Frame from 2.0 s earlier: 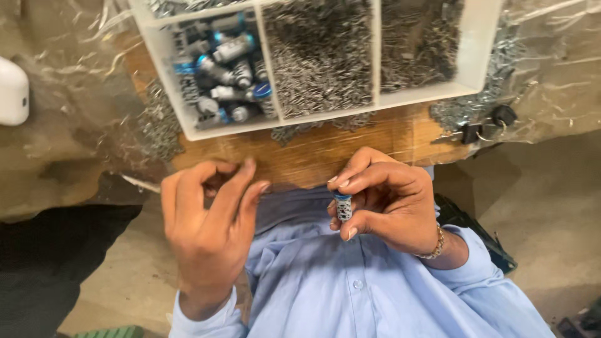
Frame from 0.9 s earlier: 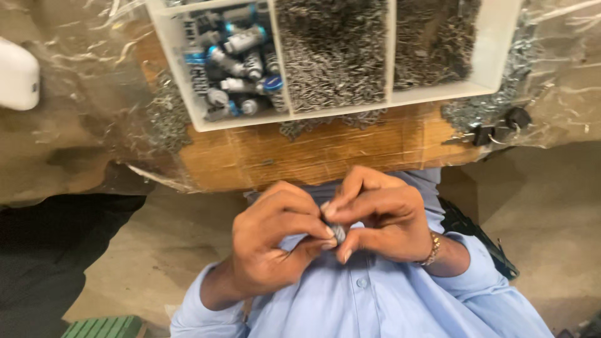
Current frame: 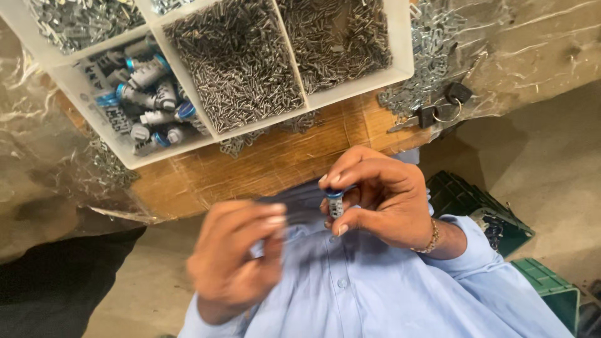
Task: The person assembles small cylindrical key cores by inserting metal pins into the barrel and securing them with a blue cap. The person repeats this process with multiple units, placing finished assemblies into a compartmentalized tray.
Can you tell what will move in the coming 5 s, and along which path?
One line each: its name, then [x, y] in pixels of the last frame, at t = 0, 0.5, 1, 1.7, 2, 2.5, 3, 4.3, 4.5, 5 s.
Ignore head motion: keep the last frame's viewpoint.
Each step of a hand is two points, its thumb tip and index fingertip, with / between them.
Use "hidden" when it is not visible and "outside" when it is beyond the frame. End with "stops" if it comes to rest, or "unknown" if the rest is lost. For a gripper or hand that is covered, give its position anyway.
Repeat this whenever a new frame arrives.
blue-capped key core: [335, 204] [331, 237] [362, 207] [353, 211] [332, 194] [338, 196] [331, 195] [348, 199] [347, 195] [329, 200]
left hand: [276, 220]/[271, 222] [320, 243]/[317, 225] [278, 180]/[264, 158] [290, 188]/[284, 178] [278, 225]/[285, 209] [252, 195]/[256, 178] [299, 216]/[296, 210] [297, 188]/[298, 175] [301, 179]/[289, 158] [294, 226]/[290, 220]
right hand: [337, 219]/[335, 186] [337, 243]/[330, 214] [359, 226]/[359, 190] [352, 232]/[352, 195] [335, 213]/[333, 178] [340, 213]/[337, 179] [337, 211]/[334, 178] [351, 218]/[352, 185] [348, 215]/[349, 182] [333, 217]/[332, 185]

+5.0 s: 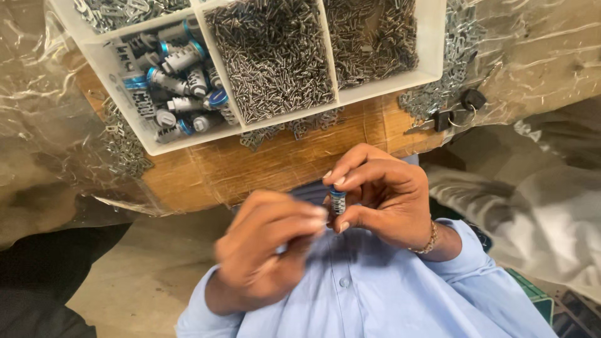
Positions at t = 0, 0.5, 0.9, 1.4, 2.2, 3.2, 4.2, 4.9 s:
blue-capped key core: [338, 200] [442, 174] [528, 153] [321, 205] hidden hidden hidden hidden
black-headed keys on a ring: [457, 112] [457, 112] [463, 108] [273, 220] hidden hidden hidden hidden
blue-capped key core: hidden hidden hidden hidden [220, 90] [301, 64] [295, 61] [297, 49]
left hand: [306, 224]/[304, 216] [349, 245]/[336, 209] [441, 134]/[467, 109] [309, 215]/[289, 204] [221, 111]/[199, 102] [282, 61]/[268, 52] [276, 81]/[252, 79] [281, 82]/[258, 55]
right hand: [341, 217]/[342, 185] [353, 251]/[346, 223] [521, 148]/[528, 143] [318, 208]/[326, 190] [276, 86]/[242, 41] [295, 91]/[289, 30] [299, 84]/[299, 35] [303, 73]/[299, 18]

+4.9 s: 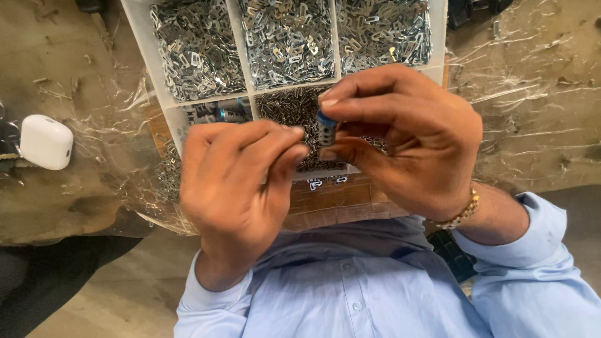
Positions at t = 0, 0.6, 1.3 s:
blue-capped key core: [326, 128] [325, 137] [317, 146]
left hand: [310, 150]/[296, 131] [313, 144]/[304, 139] [314, 155]/[299, 149]
right hand: [328, 144]/[330, 109] [326, 150]/[336, 127] [330, 156]/[328, 143]

